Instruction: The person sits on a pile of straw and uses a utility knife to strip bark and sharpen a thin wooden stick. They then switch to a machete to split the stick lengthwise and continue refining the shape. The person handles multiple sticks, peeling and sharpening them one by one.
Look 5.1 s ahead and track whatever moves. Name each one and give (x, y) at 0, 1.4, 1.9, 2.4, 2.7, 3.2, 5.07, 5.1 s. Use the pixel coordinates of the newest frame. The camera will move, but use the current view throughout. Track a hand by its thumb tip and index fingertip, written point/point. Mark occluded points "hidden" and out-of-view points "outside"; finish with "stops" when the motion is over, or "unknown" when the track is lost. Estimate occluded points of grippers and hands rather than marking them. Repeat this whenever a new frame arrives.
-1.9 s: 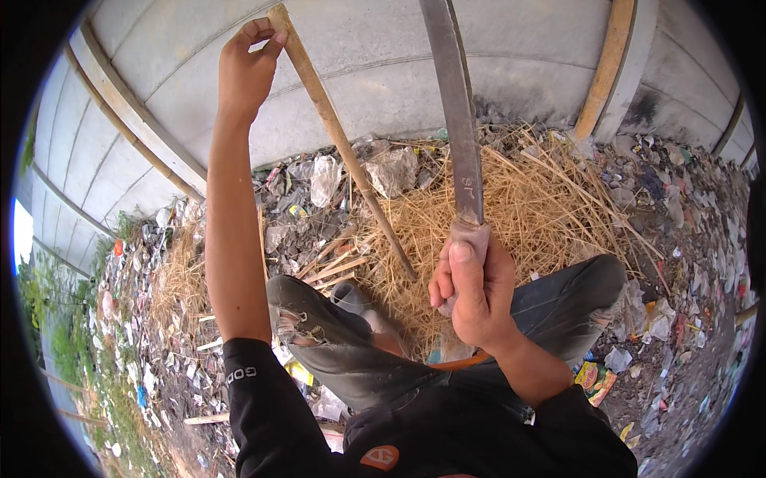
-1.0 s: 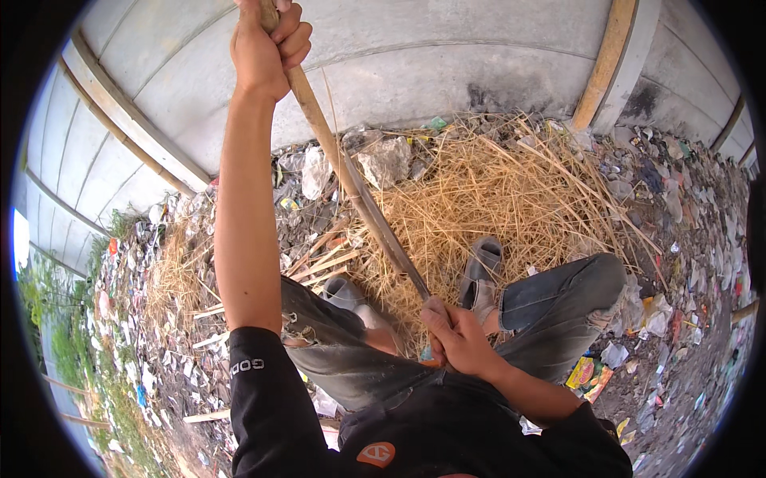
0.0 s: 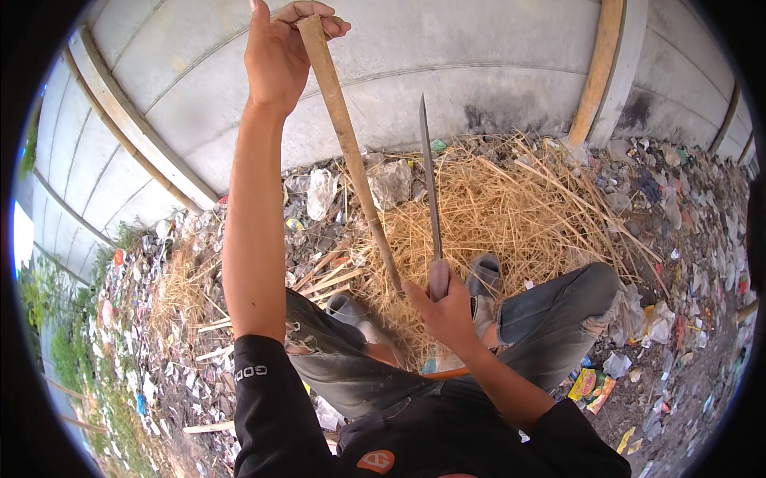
long flat bamboo strip: (356, 167) (383, 159) (346, 162) (342, 165) (357, 163) (341, 172) (314, 181) (312, 181)
machete with brown handle: (433, 209) (410, 133) (431, 154) (527, 159) (455, 203) (605, 211) (440, 203) (438, 203)
left hand: (250, 8)/(324, 10) (333, 36)/(411, 63) (303, 38)/(320, 75) (303, 45)/(318, 77) (320, 35)/(335, 67) (293, 49)/(309, 80) (212, 47)/(232, 60) (208, 49)/(228, 60)
right hand: (408, 286)/(430, 295) (376, 200)/(399, 203) (433, 214)/(435, 235) (547, 218)/(508, 247) (468, 281)/(455, 307) (541, 288)/(484, 289) (458, 253)/(448, 285) (456, 254)/(446, 287)

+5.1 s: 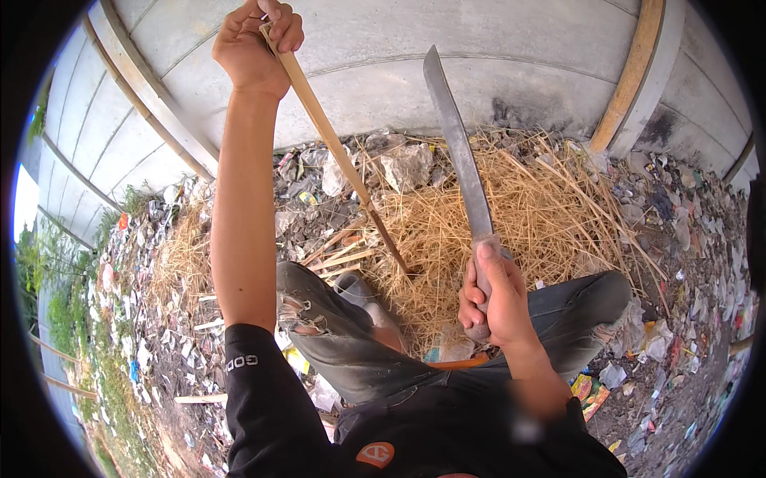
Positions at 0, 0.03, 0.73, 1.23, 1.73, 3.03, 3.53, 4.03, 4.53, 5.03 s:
long flat bamboo strip: (340, 155) (338, 155) (339, 155) (352, 149) (361, 151) (347, 159) (364, 160) (357, 168) (358, 157) (353, 159)
machete with brown handle: (472, 191) (471, 191) (525, 173) (692, 175) (690, 178) (655, 215) (658, 189) (463, 206) (438, 295) (426, 210)
left hand: (242, 5)/(263, 20) (237, 7)/(259, 20) outside/(255, 2) outside outside outside outside outside outside outside
right hand: (486, 244)/(471, 276) (485, 246)/(470, 279) (532, 266)/(497, 293) (687, 251)/(618, 270) (677, 260)/(601, 269) (619, 295)/(547, 296) (628, 262)/(562, 265) (474, 261)/(460, 295) (438, 313)/(437, 335) (426, 301)/(425, 310)

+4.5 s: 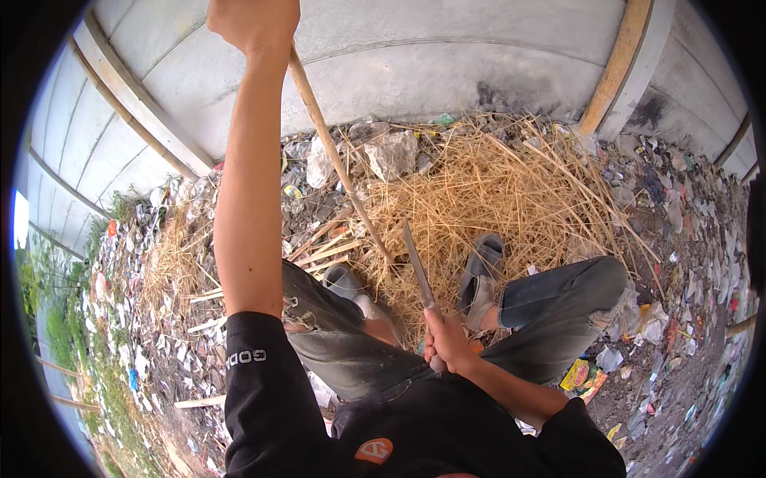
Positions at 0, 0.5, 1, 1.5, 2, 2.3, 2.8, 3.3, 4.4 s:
long flat bamboo strip: (332, 149) (327, 152) (312, 152) (311, 164) (338, 150) (334, 154) (329, 155) (339, 151) (283, 183)
machete with brown handle: (425, 287) (406, 200) (456, 187) (402, 258) (385, 233) (491, 164) (431, 207) (429, 283) (654, 208)
left hand: outside outside (222, 15)/(251, 14) (260, 93)/(277, 126) (277, 75)/(310, 87) (271, 76)/(306, 88) (262, 83)/(298, 94) (276, 70)/(307, 84) (212, 112)/(222, 136)
right hand: (426, 305)/(426, 328) (412, 296)/(412, 304) (458, 235)/(451, 261) (413, 301)/(415, 325) (411, 293)/(420, 320) (505, 207)/(471, 241) (446, 249)/(441, 280) (433, 300)/(433, 324) (643, 246)/(618, 259)

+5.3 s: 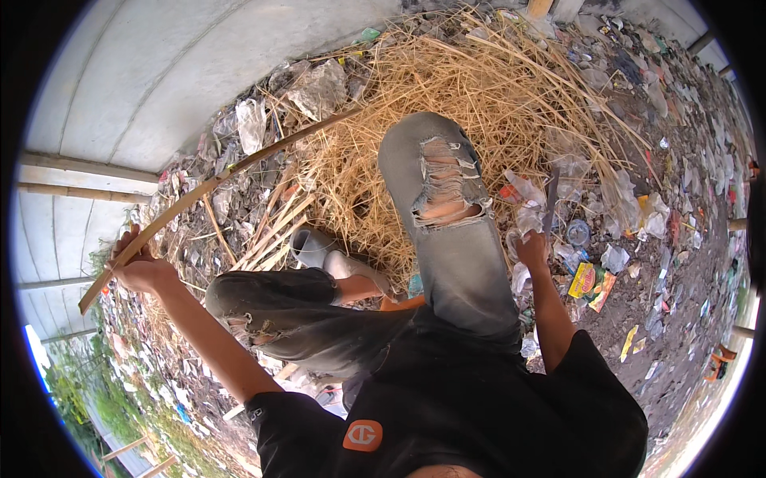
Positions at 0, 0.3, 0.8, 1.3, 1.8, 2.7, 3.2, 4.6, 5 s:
long flat bamboo strip: (215, 182) (251, 217) (317, 269) (325, 287) (337, 304) (319, 276) (319, 260) (245, 278) (343, 215)
blue utility knife: hidden hidden (485, 277) hidden hidden hidden (516, 193) (535, 179) (397, 241)
left hand: (111, 263)/(119, 239) (177, 302)/(180, 277) (284, 362)/(319, 344) (369, 280)/(338, 263) (367, 284)/(341, 273) (355, 280)/(318, 270) (322, 257)/(316, 256) (273, 335)/(269, 315) (341, 281)/(342, 273)
right hand: (519, 241)/(527, 236) (520, 259)/(520, 258) (485, 299)/(490, 294) (485, 282)/(496, 278) (494, 239)/(507, 229) (466, 199)/(476, 191) (507, 203)/(508, 201) (539, 176)/(533, 170) (388, 247)/(405, 251)

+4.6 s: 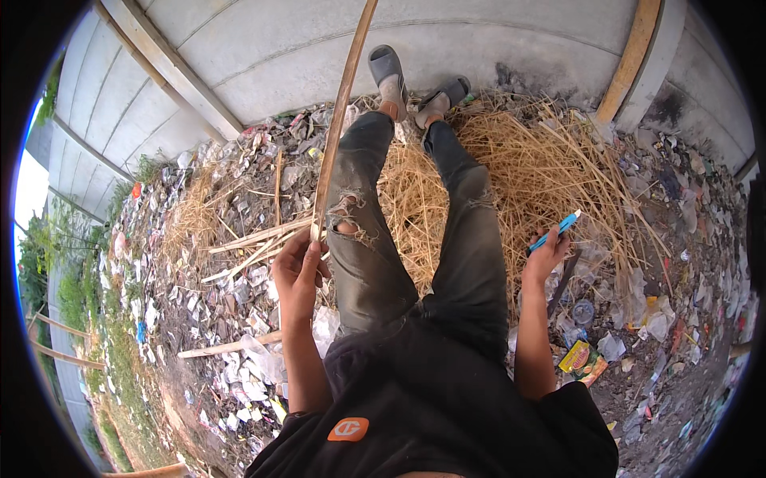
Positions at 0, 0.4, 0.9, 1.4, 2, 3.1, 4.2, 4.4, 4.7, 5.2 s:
long flat bamboo strip: (322, 191) (403, 200) (397, 206) (403, 203) (414, 197) (416, 189) (416, 175) (415, 172) (422, 170) (413, 180)
blue utility knife: (554, 232) (436, 232) (407, 234) (434, 183) (442, 187) (436, 206) (461, 165) (449, 173) (436, 197) (428, 192)
left hand: (315, 242)/(318, 232) (379, 247)/(381, 246) (381, 246)/(381, 251) (386, 238)/(386, 245) (396, 236)/(389, 247) (404, 222)/(396, 226) (398, 215)/(395, 227) (400, 211)/(398, 219) (406, 212)/(404, 220) (399, 218)/(395, 229)
right hand: (557, 227)/(554, 226) (429, 229)/(438, 244) (400, 236)/(423, 238) (424, 188)/(447, 192) (432, 191)/(456, 195) (423, 206)/(443, 221) (448, 169)/(471, 173) (436, 179)/(458, 177) (422, 199)/(448, 210) (416, 194)/(443, 200)

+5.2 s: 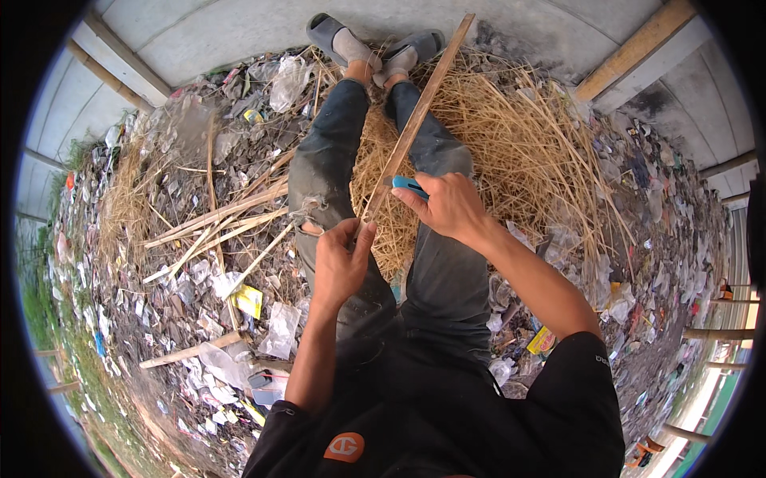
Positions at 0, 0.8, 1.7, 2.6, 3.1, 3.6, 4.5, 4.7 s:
long flat bamboo strip: (390, 171) (402, 171) (407, 189) (142, 167) (370, 176) (391, 170) (381, 163) (384, 170)
blue utility knife: (409, 186) (395, 226) (471, 144) (415, 175) (429, 123) (420, 143) (382, 220) (386, 215)
left hand: (373, 225)/(366, 233) (369, 229)/(369, 248) (351, 283)/(341, 288) (124, 235)/(138, 196) (344, 223)/(360, 212) (369, 233)/(352, 206) (347, 243)/(341, 214) (347, 249)/(343, 218)
right hand: (397, 193)/(427, 197) (385, 228)/(415, 233) (462, 143)/(486, 174) (387, 183)/(390, 190) (389, 124)/(381, 141) (386, 147)/(384, 168) (371, 231)/(399, 231) (375, 226)/(403, 226)

